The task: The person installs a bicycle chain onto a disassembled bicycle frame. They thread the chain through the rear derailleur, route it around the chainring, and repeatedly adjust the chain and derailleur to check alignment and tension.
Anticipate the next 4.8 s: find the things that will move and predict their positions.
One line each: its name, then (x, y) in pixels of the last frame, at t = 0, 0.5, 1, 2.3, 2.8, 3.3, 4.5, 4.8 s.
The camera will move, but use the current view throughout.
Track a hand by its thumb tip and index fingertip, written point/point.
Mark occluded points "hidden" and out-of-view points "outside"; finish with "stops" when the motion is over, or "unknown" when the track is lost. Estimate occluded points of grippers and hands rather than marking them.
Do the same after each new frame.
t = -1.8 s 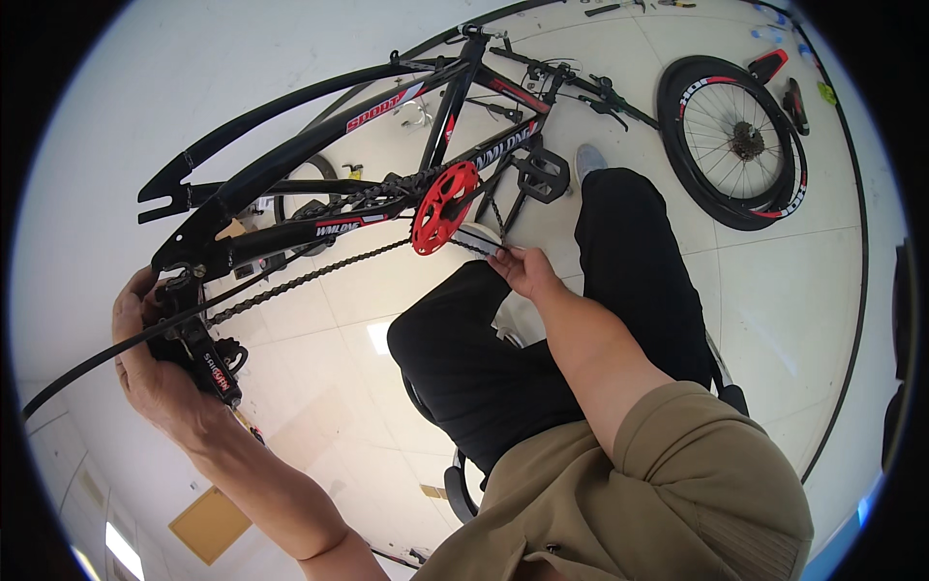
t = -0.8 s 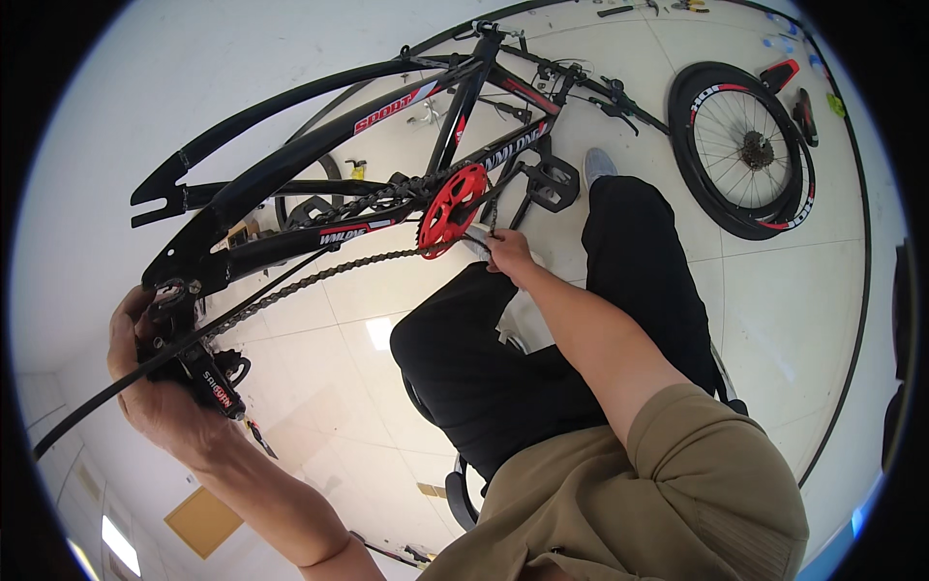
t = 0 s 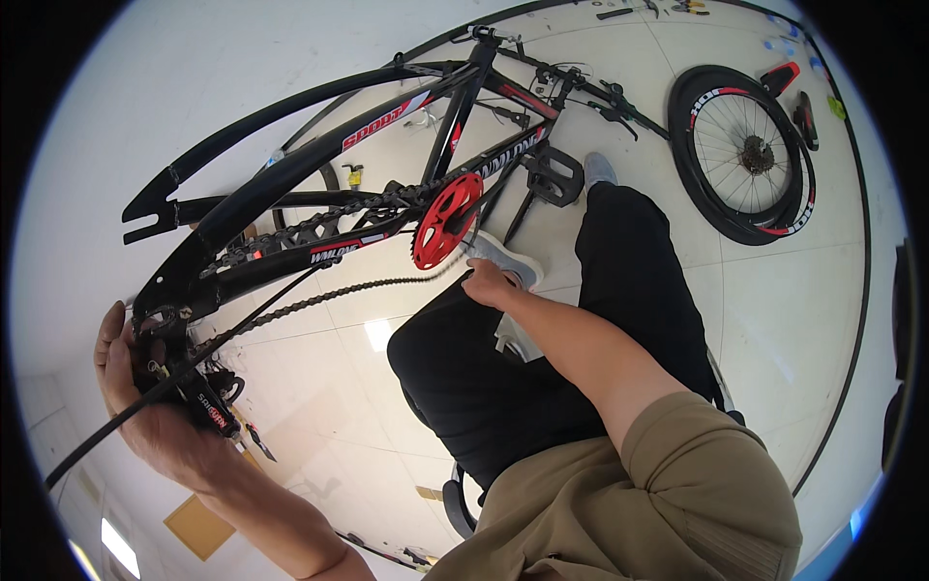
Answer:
bicycle chain: (348, 289) (373, 252) (425, 148) (416, 168) (246, 289) (273, 332) (167, 315) (170, 323)
black and red bicycle frame: (363, 186) (278, 249) (239, 315) (253, 312) (261, 281) (271, 302) (252, 329) (251, 343)
black rear derailleur: (196, 389) (208, 384) (145, 346) (149, 348) (152, 329) hidden (202, 424) (202, 424)
left hand: (112, 345)/(122, 308) (128, 316)/(143, 291) (144, 305)/(170, 275) (145, 294)/(176, 273) (148, 275)/(153, 233) (122, 310)/(137, 244) (186, 322)/(191, 292) (419, 237)/(398, 213)
right hand: (470, 280)/(467, 269) (476, 229)/(468, 221) (498, 143)/(472, 134) (494, 153)/(472, 133) (158, 248)/(168, 219) (187, 286)/(160, 255) (160, 315)/(163, 295) (156, 316)/(158, 305)

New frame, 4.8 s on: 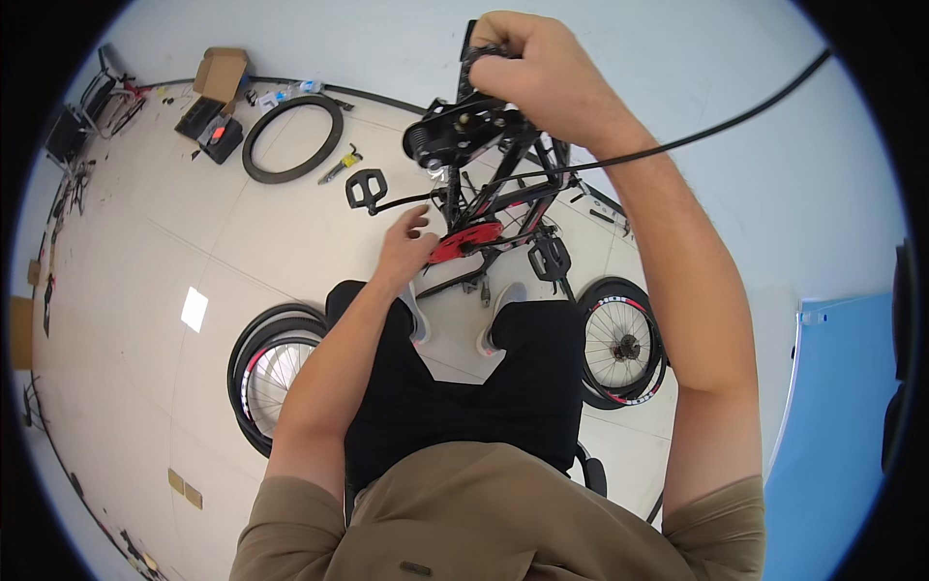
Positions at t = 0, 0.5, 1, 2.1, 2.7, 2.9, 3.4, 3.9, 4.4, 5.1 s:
bicycle chain: (464, 80) (425, 189) (408, 192) (434, 185) (438, 167) (434, 164) (444, 171) stops
black and red bicycle frame: (511, 167) (507, 173) (518, 182) (468, 200) (462, 199) stops
left hand: (433, 234)/(428, 208) (424, 228)/(423, 229) (378, 244)/(388, 237) (372, 227)/(386, 207) (364, 223)/(383, 209) (362, 227)/(381, 216) (375, 215)/(392, 211) (370, 203)/(389, 205) (373, 197)/(397, 201) (377, 194)/(397, 209)
right hand: (484, 70)/(500, 76) (471, 62)/(491, 74) (472, 61)/(481, 74) (510, 66)/(525, 72) (521, 63)/(529, 68) stops

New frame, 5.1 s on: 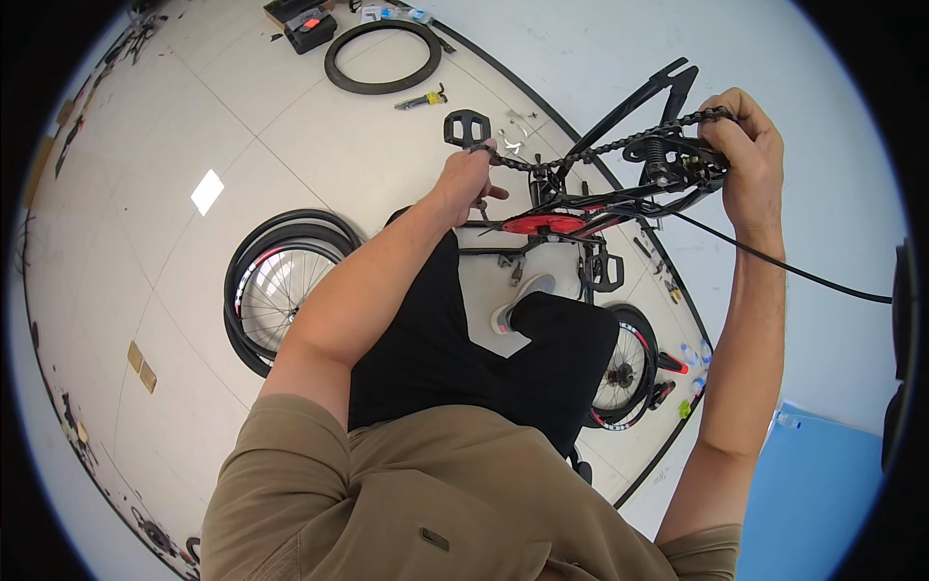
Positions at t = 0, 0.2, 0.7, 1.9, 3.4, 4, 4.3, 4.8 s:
bicycle chain: (585, 154) (586, 146) (593, 152) (731, 109) (676, 145) (684, 143) (688, 145) (684, 155)
black and red bicycle frame: (599, 193) (600, 194) (602, 197) (711, 217) (650, 168) (653, 178) (655, 183) (641, 174)
black rear derailleur: (671, 160) (671, 160) (671, 160) (671, 160) (671, 160) (665, 183) (666, 186) (667, 197)
left hand: (489, 143)/(497, 165) (486, 145)/(494, 168) (505, 126)/(517, 152) (565, 113)/(567, 88) (627, 191)/(635, 146) (617, 187)/(629, 160) (612, 178)/(624, 155) (599, 179)/(618, 158)
right hand: (714, 123)/(716, 130) (713, 124)/(712, 130) (712, 121)/(718, 130) (768, 106)/(757, 104) (749, 142)/(743, 131) (742, 143)/(735, 133) (742, 145)/(735, 135) (750, 157)/(745, 149)

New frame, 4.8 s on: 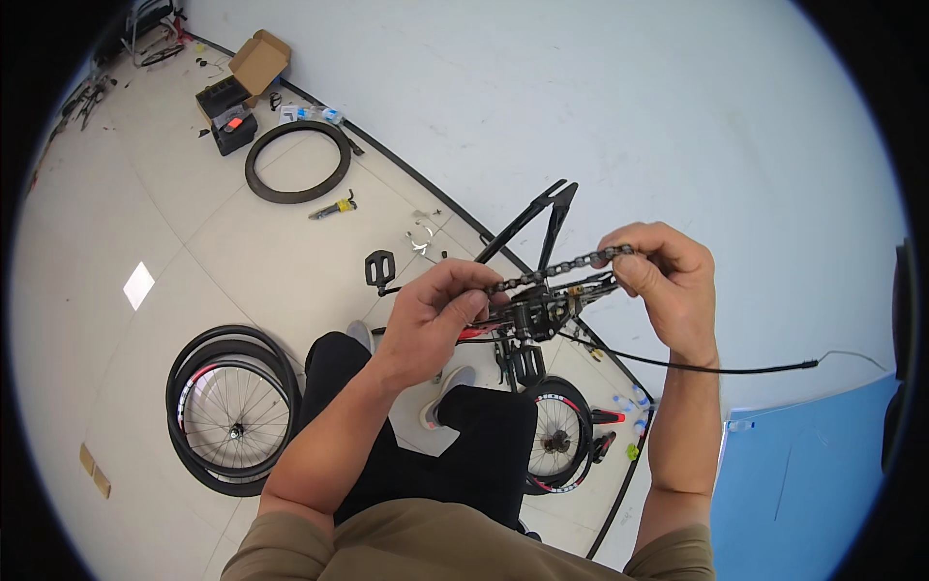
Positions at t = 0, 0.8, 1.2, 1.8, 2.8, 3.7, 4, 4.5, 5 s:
bicycle chain: (555, 270) (582, 304) (578, 308) (595, 293) (571, 272) (595, 243) (593, 245) (579, 239) (568, 213)
black and red bicycle frame: (515, 298) (489, 263) (489, 260) (505, 270) (546, 286) (616, 338) (616, 342) (607, 350) (573, 323)
black rear derailleur: (544, 309) (542, 332) (541, 334) (542, 330) (524, 305) (561, 300) (558, 299) (554, 312) (554, 312)
left hand: (481, 305)/(497, 282) (510, 348)/(505, 309) (511, 346)/(506, 316) (506, 332)/(508, 307) (468, 317)/(481, 294) (573, 318)/(571, 232) (583, 309)/(580, 248) (590, 246)/(584, 250) (585, 228)/(581, 249)
right hand: (617, 259)/(612, 251) (648, 296)/(644, 281) (649, 294)/(640, 282) (669, 290)/(660, 272) (637, 269)/(634, 257) (659, 245)/(641, 223) (637, 252)/(622, 235) (624, 248)/(609, 231) (591, 240)/(568, 232)

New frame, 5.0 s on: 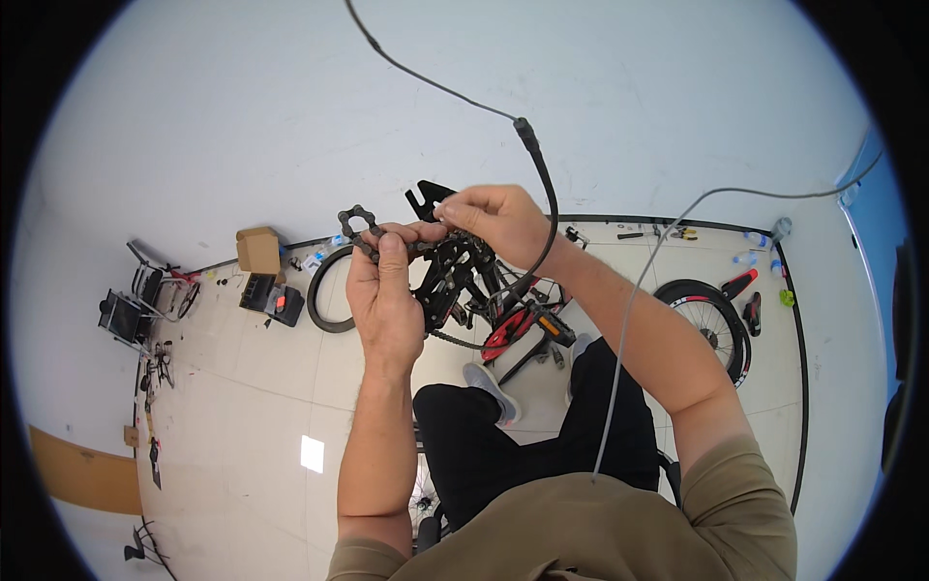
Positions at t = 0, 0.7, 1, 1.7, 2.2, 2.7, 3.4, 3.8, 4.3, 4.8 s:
bicycle chain: (366, 240) (362, 221) (374, 215) (443, 351) (435, 359) (441, 357) stops
black and red bicycle frame: (486, 276) (504, 282) (522, 269) (540, 276) (529, 275) (525, 274) stops
black rear derailleur: (443, 283) (443, 283) (443, 283) (427, 290) (424, 291) (424, 295) stops
left hand: (385, 234)/(412, 238) (378, 216)/(404, 227) (392, 216)/(416, 219) (408, 243)/(412, 232) (408, 245)/(400, 236) (406, 243)/(396, 236) (395, 249)/(384, 238) stops
right hand: (449, 207)/(442, 215) (476, 204)/(460, 222) (575, 272)/(565, 276) (502, 349)/(501, 355) (488, 366)/(489, 368) (507, 338)/(508, 334) (521, 318)/(516, 319) (512, 324)/(508, 324) stops

